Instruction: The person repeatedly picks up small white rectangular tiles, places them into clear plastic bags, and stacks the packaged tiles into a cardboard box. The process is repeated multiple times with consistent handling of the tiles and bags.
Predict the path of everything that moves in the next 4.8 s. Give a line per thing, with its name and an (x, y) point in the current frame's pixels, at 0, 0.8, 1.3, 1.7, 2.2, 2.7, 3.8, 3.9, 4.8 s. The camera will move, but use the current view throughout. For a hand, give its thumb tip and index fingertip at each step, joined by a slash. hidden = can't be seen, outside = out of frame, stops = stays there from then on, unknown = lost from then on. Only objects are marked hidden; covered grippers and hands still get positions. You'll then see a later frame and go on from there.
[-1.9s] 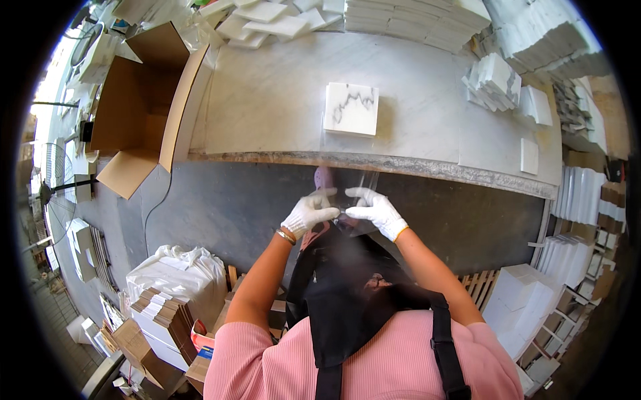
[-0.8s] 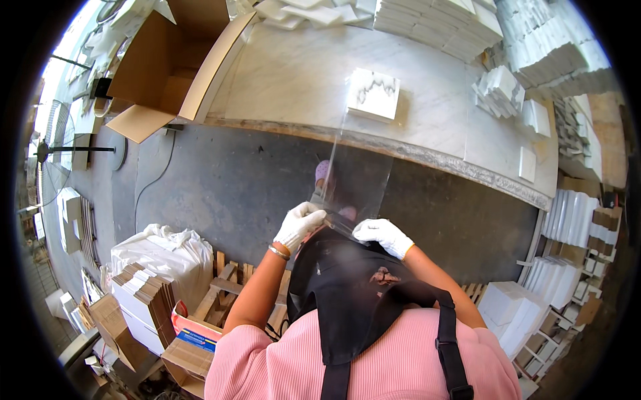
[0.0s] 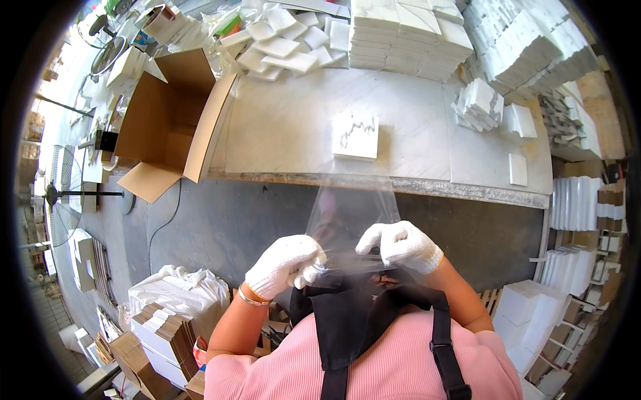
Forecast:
clear plastic strip: (353, 215) (358, 108) (364, 122) (361, 126) (368, 123) (366, 117) (384, 103) (379, 132) (360, 193)
white marble tile: hidden hidden outside outside outside (358, 132) (359, 139) stops
left hand: (312, 245)/(319, 257) (342, 91)/(351, 97) (342, 99)/(350, 104) (348, 111)/(352, 114) (358, 104)/(365, 110) (351, 90)/(364, 96) (349, 75)/(357, 83) (343, 102)/(349, 113) (333, 185)/(334, 191)
right hand: (384, 258)/(381, 261) (354, 135)/(368, 101) outside outside outside (371, 163)/(352, 120) (409, 121)/(392, 130) (420, 125)/(383, 144) (405, 152)/(415, 143)

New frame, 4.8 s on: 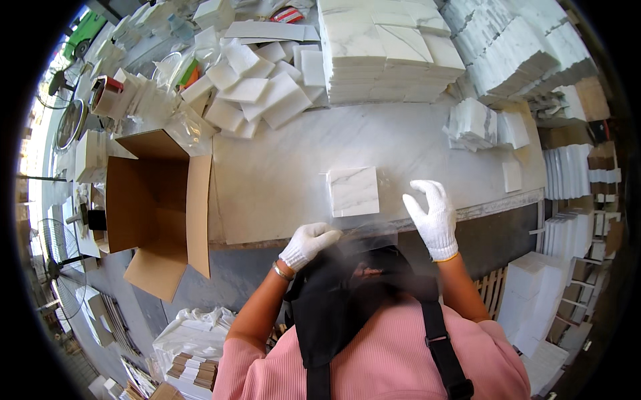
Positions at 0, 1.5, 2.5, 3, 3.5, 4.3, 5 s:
clear plastic strip: (363, 236) (366, 220) (363, 234) (339, 222) (341, 231) (357, 225) (354, 221)
white marble tile with grey band: (478, 119) (476, 123) (355, 189) (347, 192) (352, 191) (352, 191) hidden
white marble tile: (515, 129) (515, 129) (515, 129) (515, 129) (517, 129) (475, 133) (348, 191)
left hand: (335, 235)/(336, 237) (342, 225)/(340, 230) (344, 230)/(341, 238) (335, 230)/(336, 235) (323, 231)/(325, 233) (333, 230)/(334, 231) (342, 232)/(339, 238)
right hand: (404, 198)/(414, 185) (483, 134)/(479, 108) (362, 217)/(343, 165) (349, 217)/(335, 170) (503, 137)/(521, 125) (463, 168)/(476, 116) (364, 211)/(345, 169)

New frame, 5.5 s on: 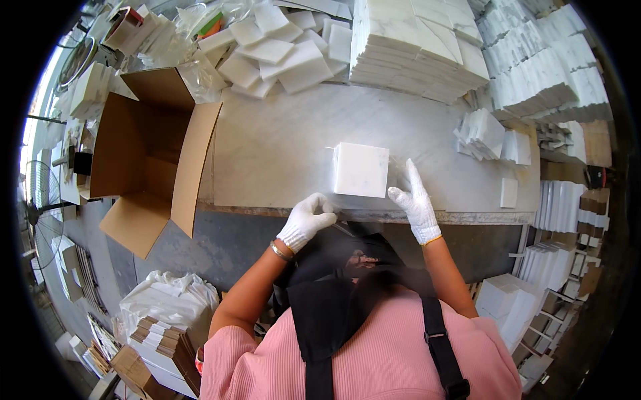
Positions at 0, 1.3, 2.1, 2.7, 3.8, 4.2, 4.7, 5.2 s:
stack of white marble tiles: (361, 171) (361, 171) (360, 174) (370, 207) (349, 173) (338, 169) (337, 171) (337, 166)
clear plastic strip: (353, 212) (362, 176) (360, 174) (370, 207) (350, 173) (338, 170) (337, 172) (337, 166)
white marble tile: (362, 169) (362, 169) (361, 172) (373, 205) hidden hidden hidden hidden
left hand: (334, 216)/(328, 214) (336, 165)/(345, 156) (354, 167)/(342, 144) (375, 201)/(375, 180) (335, 198)/(328, 133) (330, 188)/(302, 134) (337, 187)/(306, 137) (334, 188)/(314, 138)
right hand: (387, 192)/(409, 161) (396, 170)/(378, 167) (368, 177)/(372, 148) (379, 220)/(395, 196) (362, 202)/(366, 151) (347, 189)/(361, 138) (331, 192)/(359, 138) (340, 191)/(351, 140)

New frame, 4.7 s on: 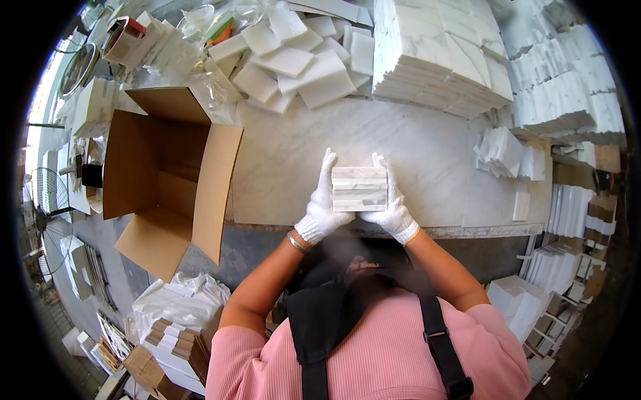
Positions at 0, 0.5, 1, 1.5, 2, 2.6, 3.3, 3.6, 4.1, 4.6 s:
stack of white marble tiles: (360, 189) (360, 185) (355, 194) (355, 191) (355, 191) (355, 188) (353, 196) (341, 199) (349, 193) (197, 210)
clear plastic strip: (360, 189) (360, 185) (355, 194) (355, 190) (355, 190) (355, 187) (353, 195) (342, 198) (351, 190) (225, 183)
left hand: (358, 204)/(328, 154) (356, 208)/(336, 155) (351, 194)/(339, 164) (355, 210)/(323, 155) (333, 183)/(343, 165) (353, 199)/(348, 165) (350, 208)/(338, 167) (359, 215)/(341, 167) (359, 211)/(340, 164) (235, 239)/(200, 135)
right hand: (353, 208)/(382, 156) (362, 209)/(374, 158) (363, 219)/(384, 153) (349, 213)/(374, 153) (350, 211)/(359, 162) (350, 211)/(362, 159) (384, 224)/(388, 153) (355, 224)/(335, 170) (366, 204)/(339, 157) (260, 217)/(185, 121)

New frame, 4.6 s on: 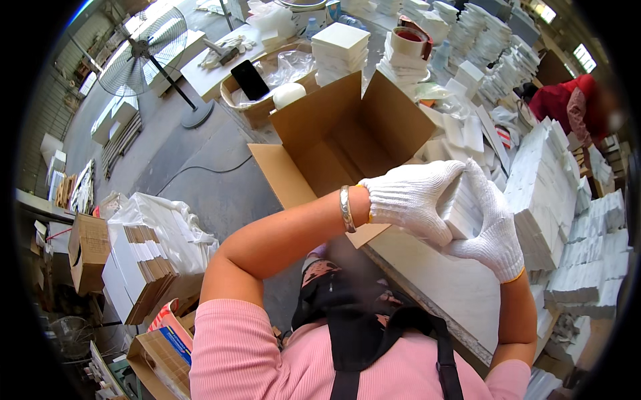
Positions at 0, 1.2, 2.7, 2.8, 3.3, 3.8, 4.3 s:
stack of white marble tiles: (461, 208) (322, 158) hidden hidden hidden (335, 171) (335, 171)
clear plastic strip: (461, 208) (321, 157) hidden hidden hidden hidden hidden
bunch of clear plastic strips: (436, 100) (436, 100) (436, 100) (436, 100) (396, 123) (481, 119) (525, 220)
left hand: (445, 240)/(463, 173) (307, 177)/(305, 158) (446, 150)/(452, 124) (450, 141)/(455, 116) (428, 96)/(433, 73) (488, 111)/(479, 110) (512, 194)/(500, 190)
right hand: (448, 241)/(471, 161) (312, 173)/(335, 141) (458, 299)/(476, 293) (458, 299)/(475, 293) (453, 307)/(468, 302) (456, 304)/(469, 299) (484, 262)/(480, 250)

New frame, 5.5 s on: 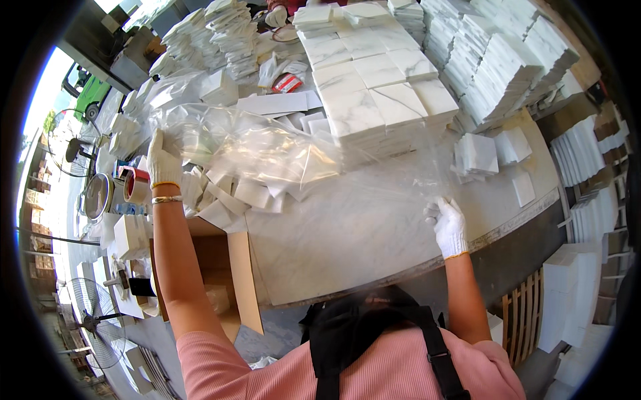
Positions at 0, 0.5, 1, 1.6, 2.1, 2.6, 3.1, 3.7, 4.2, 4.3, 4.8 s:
bunch of clear plastic strips: (255, 150) (247, 152) (272, 160) stops
clear plastic strip: (401, 170) (468, 187) (438, 221) (422, 237) (446, 264) (438, 268) (432, 273) (434, 273) (514, 261) (540, 264) (557, 332)
left hand: (161, 128)/(167, 128) (227, 189)/(220, 188) (376, 216)/(366, 197) (434, 226)/(427, 218) (433, 243)/(434, 236) (429, 258)/(435, 249) (426, 261)/(427, 260) (423, 258)/(424, 261) (491, 280)/(506, 235) (514, 297)/(536, 240) (541, 309)/(547, 302)
right hand: (441, 199)/(438, 200) (446, 242)/(444, 243) (413, 258)/(411, 248) (391, 264)/(393, 259) (502, 240)/(506, 219) (460, 278)/(466, 221) (467, 255)/(445, 233) (455, 250)/(449, 252) (527, 278)/(531, 273) (543, 286)/(547, 282) (573, 342)/(579, 335)

